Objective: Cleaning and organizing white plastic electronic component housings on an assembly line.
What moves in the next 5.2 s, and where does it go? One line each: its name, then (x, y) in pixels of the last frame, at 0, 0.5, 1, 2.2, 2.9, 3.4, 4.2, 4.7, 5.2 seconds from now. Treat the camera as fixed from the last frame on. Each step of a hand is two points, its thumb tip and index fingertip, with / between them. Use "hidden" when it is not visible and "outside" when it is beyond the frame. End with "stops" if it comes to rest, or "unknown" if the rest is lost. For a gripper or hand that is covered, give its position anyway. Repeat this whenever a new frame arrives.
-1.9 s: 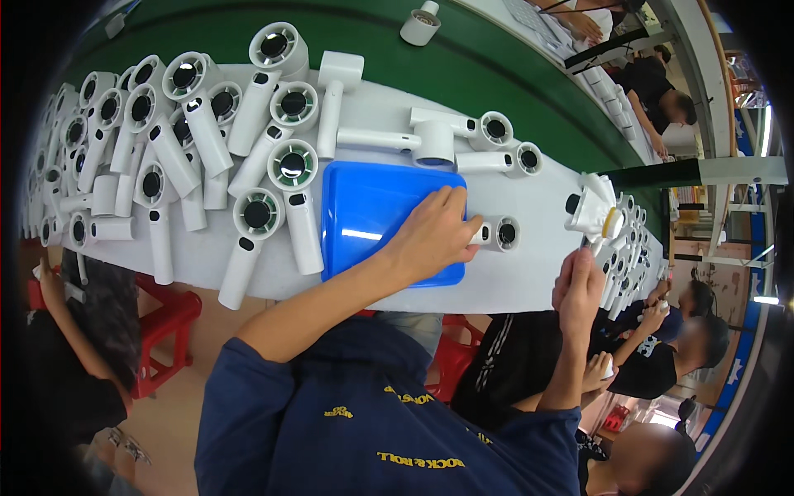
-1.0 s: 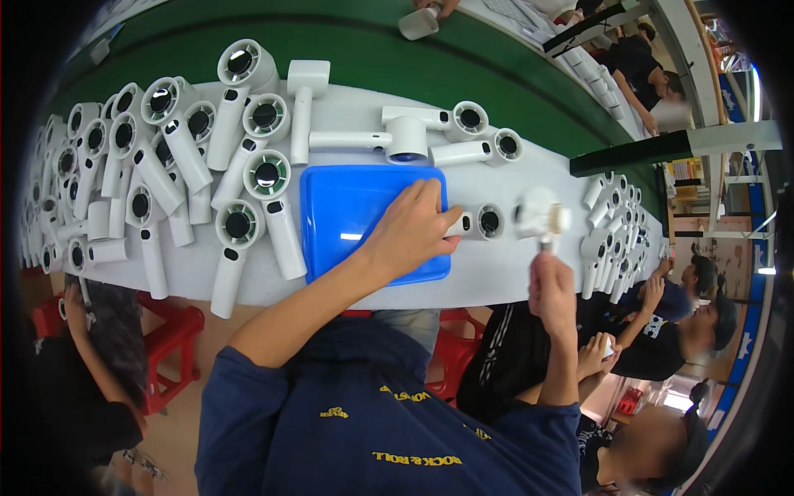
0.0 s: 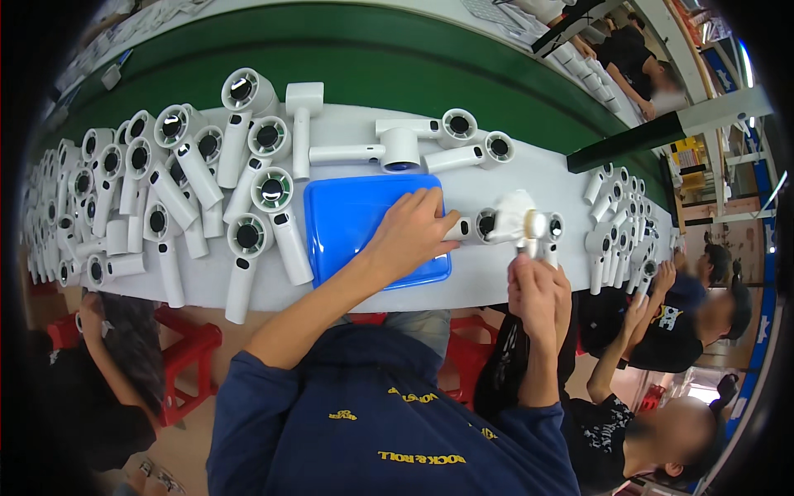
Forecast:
cloth-wrapped mallet: (521, 232) (565, 279) (574, 281) (511, 216) (517, 221) (518, 223) (519, 224) (495, 286) (538, 344)
white handheld fan: (471, 227) (479, 290) (484, 307) (108, 258) (86, 199) (97, 189) (99, 218) stops
white handheld fan: (551, 238) (551, 238) (551, 238) (551, 238) (551, 238) (551, 238) (551, 238) (551, 238) (526, 230)
left hand: (453, 243)/(459, 217) (448, 283)/(477, 257) (450, 316)/(481, 285) (114, 254)/(113, 252) (112, 187)/(101, 191) (115, 177)/(100, 188) (108, 228)/(99, 229) (404, 225)/(425, 205) (518, 267)/(523, 249)
right hand: (525, 256)/(515, 279) (528, 310)/(516, 268) (538, 312)/(523, 280) (501, 238)/(492, 242) (505, 241)/(497, 245) (504, 242)/(497, 247) (502, 245)/(497, 251) (477, 303)/(464, 309) (514, 355)/(506, 357)

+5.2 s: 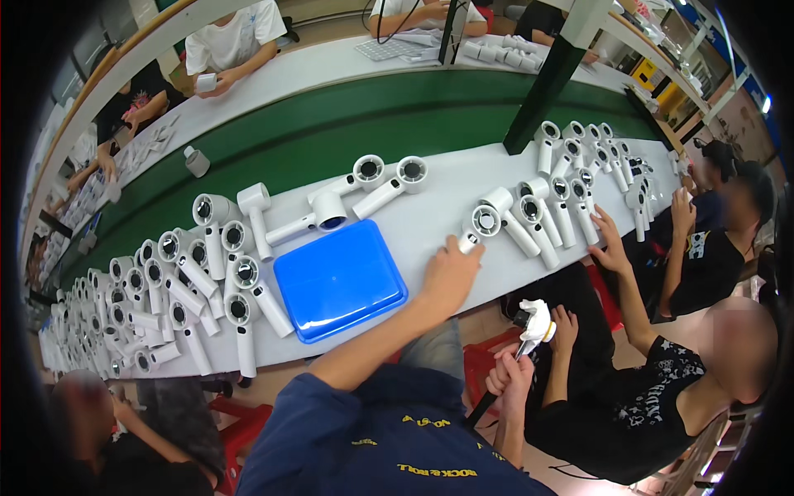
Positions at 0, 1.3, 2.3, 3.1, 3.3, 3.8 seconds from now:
cloth-wrapped mallet: (531, 335) (514, 212) (474, 200) (498, 193) (496, 200) (460, 244)
white handheld fan: (476, 232) (415, 249) stops
left hand: (480, 269)/(479, 250) (402, 270)/(399, 246) stops
right hand: (508, 353)/(501, 358) (494, 248)/(494, 274) (477, 228)/(493, 257) (491, 237)/(503, 259) (501, 228)/(503, 260) (472, 265)/(487, 280)

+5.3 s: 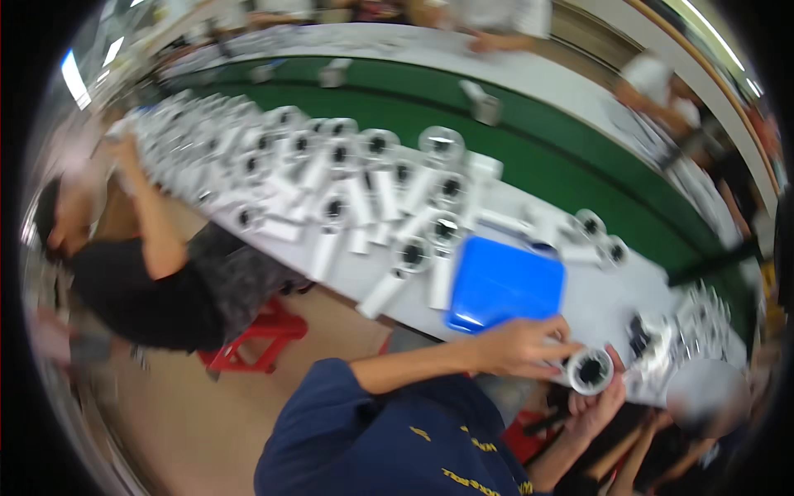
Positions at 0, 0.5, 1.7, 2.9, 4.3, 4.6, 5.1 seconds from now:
cloth-wrapped mallet: (645, 350) (615, 302) (610, 307) (596, 426) (609, 343) (614, 338) (623, 319)
white handheld fan: (576, 366) (485, 305) (242, 130) hidden hidden hidden hidden
white handheld fan: hidden hidden hidden (635, 322) (576, 316) stops
left hand: (551, 371)/(582, 346) (469, 331)/(475, 297) (240, 143)/(236, 134) (623, 351)/(631, 339) (559, 328)/(573, 308) stops
right hand: (621, 372)/(611, 349) (610, 322)/(595, 317) (601, 324)/(590, 320) (573, 432)/(565, 431) (602, 357)/(603, 377) (616, 359)/(604, 382) (621, 339)/(614, 365)

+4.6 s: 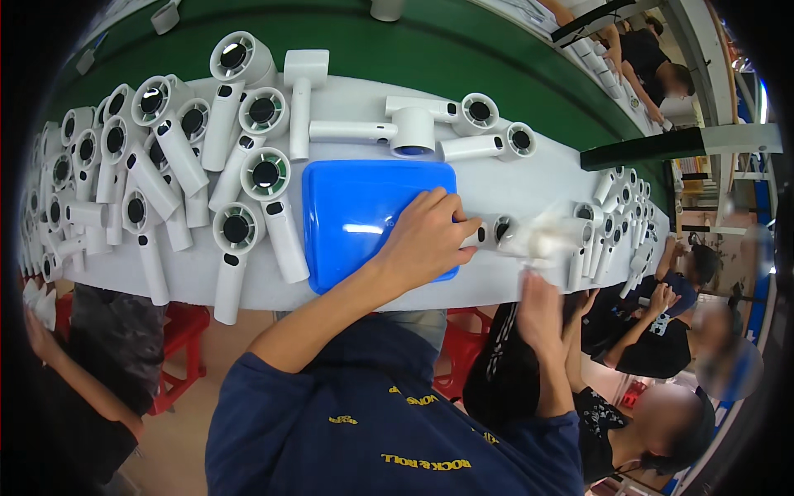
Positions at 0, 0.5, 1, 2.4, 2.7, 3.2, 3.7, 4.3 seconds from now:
cloth-wrapped mallet: (538, 246) (546, 224) (585, 208) (527, 236) (527, 228) (593, 287) (603, 298) (536, 201)
white handheld fan: (488, 233) (487, 233) (487, 230) (483, 228) (484, 226) (508, 299) (513, 314) (446, 244)
left hand: (469, 250)/(481, 224) (469, 249)/(478, 225) (468, 249)/(477, 224) (467, 247)/(478, 221) (468, 245)/(479, 218) (473, 299)/(505, 274) (477, 311)/(518, 285) (428, 292)/(431, 253)
right hand: (548, 273)/(537, 297) (550, 250)/(545, 277) (569, 239)/(559, 270) (534, 264)/(526, 289) (532, 254)/(525, 279) (560, 319)/(545, 273) (571, 339)/(552, 280) (527, 219)/(503, 208)

